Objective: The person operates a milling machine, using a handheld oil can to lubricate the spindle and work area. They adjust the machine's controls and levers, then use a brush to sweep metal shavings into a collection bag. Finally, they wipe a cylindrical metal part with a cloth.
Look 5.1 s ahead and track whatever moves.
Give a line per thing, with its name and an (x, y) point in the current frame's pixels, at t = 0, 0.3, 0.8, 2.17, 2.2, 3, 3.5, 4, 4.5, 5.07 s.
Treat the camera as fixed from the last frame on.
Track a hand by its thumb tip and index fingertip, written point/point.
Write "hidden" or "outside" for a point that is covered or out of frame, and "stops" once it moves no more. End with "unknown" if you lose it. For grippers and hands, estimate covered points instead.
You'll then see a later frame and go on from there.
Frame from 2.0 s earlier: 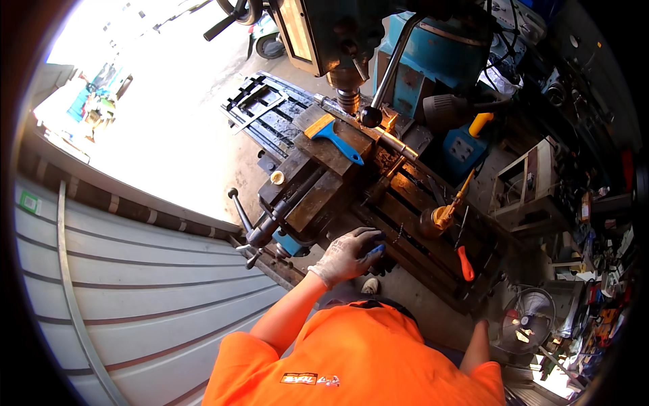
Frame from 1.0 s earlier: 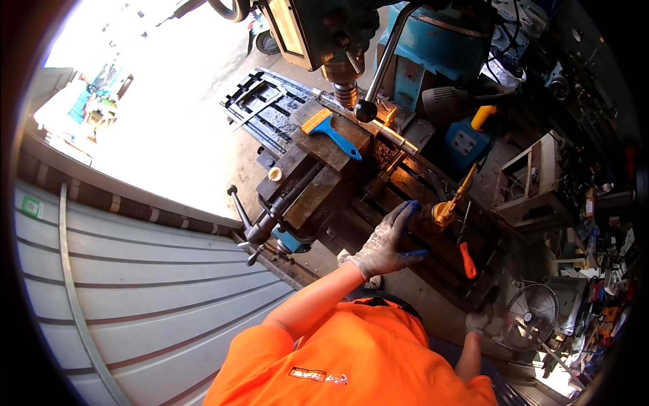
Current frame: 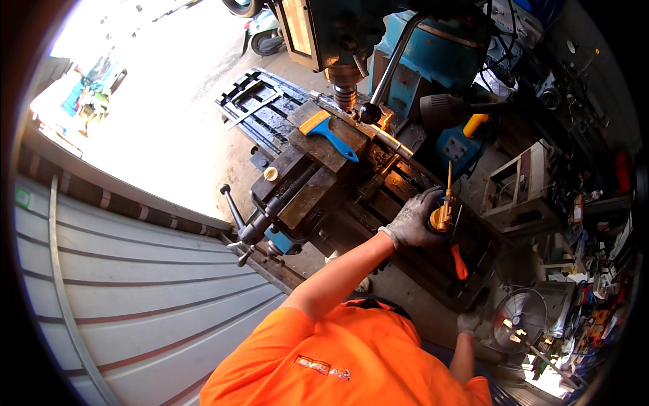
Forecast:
brass oil can with long spout: (441, 218) (407, 185) (386, 156) (402, 173) (401, 173) (391, 165) (387, 159) stops
left hand: (443, 236)/(443, 190) (423, 199)/(399, 158) (401, 166)/(376, 139) (415, 186)/(390, 150) (414, 186)/(389, 151) (407, 176)/(379, 143) (402, 169)/(375, 139) stops

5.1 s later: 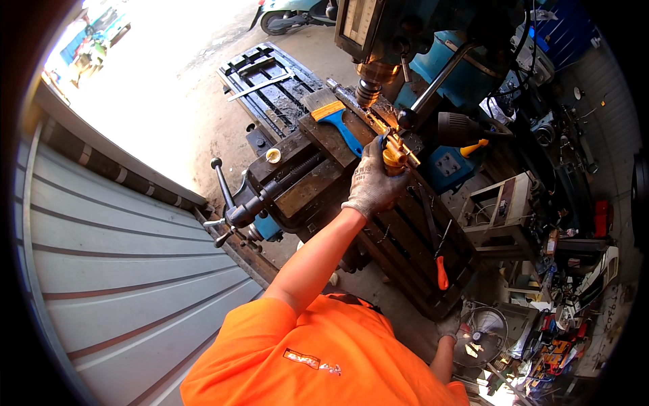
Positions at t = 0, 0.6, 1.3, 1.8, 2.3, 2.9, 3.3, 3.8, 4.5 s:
brass oil can with long spout: (393, 159) (397, 164) (398, 172) (402, 179) (406, 200) (405, 208) (408, 221) stops
left hand: (405, 170)/(386, 139) (411, 176)/(388, 141) (410, 184)/(389, 148) (412, 194)/(393, 155) (415, 214)/(399, 173) (415, 222)/(401, 181) (417, 235)/(410, 193) stops

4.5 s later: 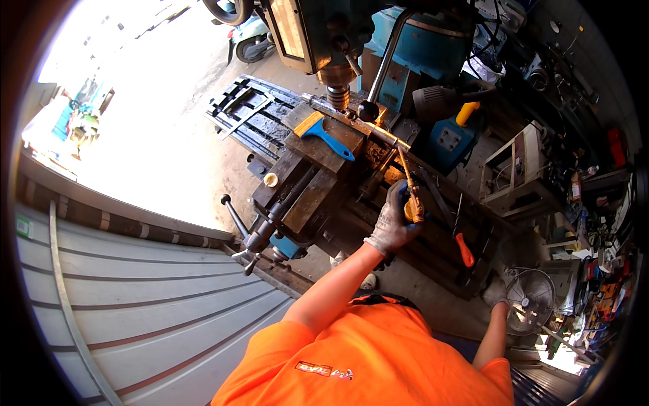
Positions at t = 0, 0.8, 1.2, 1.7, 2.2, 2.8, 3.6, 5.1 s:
brass oil can with long spout: (413, 208) (405, 197) (382, 152) (384, 153) (388, 155) (414, 178) (397, 173) (385, 152)
metal table feed crank handle: (492, 290) (494, 287) (494, 287) (494, 289) (496, 288) (498, 284) (499, 279) (499, 279)
left hand: (425, 220)/(407, 181) (421, 203)/(398, 171) (402, 154)/(375, 136) (402, 155)/(373, 138) (405, 158)/(376, 137) (423, 190)/(398, 156) (410, 183)/(383, 153) (399, 156)/(372, 136)

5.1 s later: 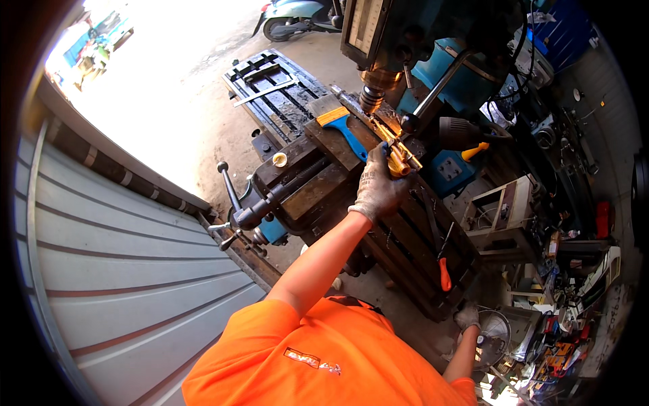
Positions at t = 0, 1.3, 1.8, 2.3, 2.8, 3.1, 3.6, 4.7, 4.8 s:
brass oil can with long spout: (399, 164) (398, 158) (397, 158) (396, 157) (396, 157) (404, 171) (401, 206) (379, 220) (380, 220)
left hand: (411, 172)/(391, 146) (411, 166)/(392, 144) (409, 166)/(390, 143) (414, 167)/(388, 142) (413, 166)/(391, 142) (417, 179)/(396, 151) (414, 214)/(401, 179) (392, 228)/(389, 195) (391, 228)/(388, 195)
right hand: (457, 314)/(461, 303) (459, 315)/(463, 303) (459, 315)/(463, 302) (458, 313)/(461, 306) (458, 313)/(461, 307) (459, 312)/(461, 306) (457, 315)/(462, 305) (449, 324)/(452, 316) (449, 321)/(452, 314)

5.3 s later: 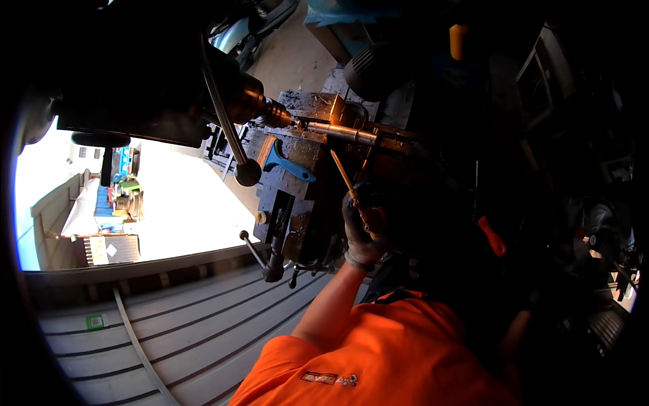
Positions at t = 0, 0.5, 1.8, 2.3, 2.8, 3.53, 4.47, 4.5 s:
brass oil can with long spout: (371, 220) (372, 218) (372, 215) (373, 215) (373, 213) (375, 211) (388, 203) (390, 203)
left hand: (396, 220)/(366, 192) (394, 215)/(366, 186) (393, 211)/(364, 182) (396, 211)/(364, 182) (397, 211)/(365, 182) (397, 211)/(365, 181) (402, 210)/(371, 176) (403, 209)/(371, 176)
right hand: (552, 265)/(552, 258) (542, 247)/(544, 239) (541, 236)/(544, 228) (543, 233)/(546, 225) (546, 232)/(549, 223) (549, 227)/(552, 217) (546, 218)/(548, 204) (546, 218)/(547, 204)

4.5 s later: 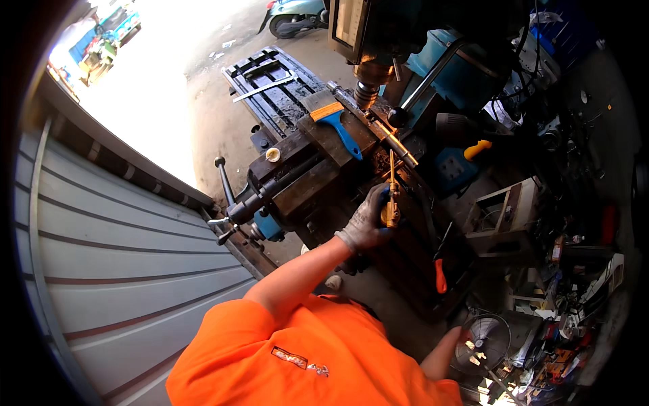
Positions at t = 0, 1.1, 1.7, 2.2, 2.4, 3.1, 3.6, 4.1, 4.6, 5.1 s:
brass oil can with long spout: (389, 213) (388, 153) (393, 178) (392, 203) stops
metal table feed crank handle: hidden (450, 324) (459, 317) (460, 315) (460, 312) (461, 310) (462, 308) (462, 310) stops
left hand: (394, 224)/(391, 186) (401, 163)/(382, 134) (409, 189)/(385, 154) (405, 215)/(389, 176) (405, 214)/(389, 175) (404, 219)/(389, 179) stops
right hand: (457, 299)/(461, 290) (433, 314)/(461, 295) (442, 311)/(462, 291) (450, 302)/(466, 287) (451, 303)/(462, 288) (452, 304)/(460, 288) (455, 303)/(460, 291) (454, 301)/(455, 291) (453, 301)/(450, 298) (449, 305)/(451, 299)

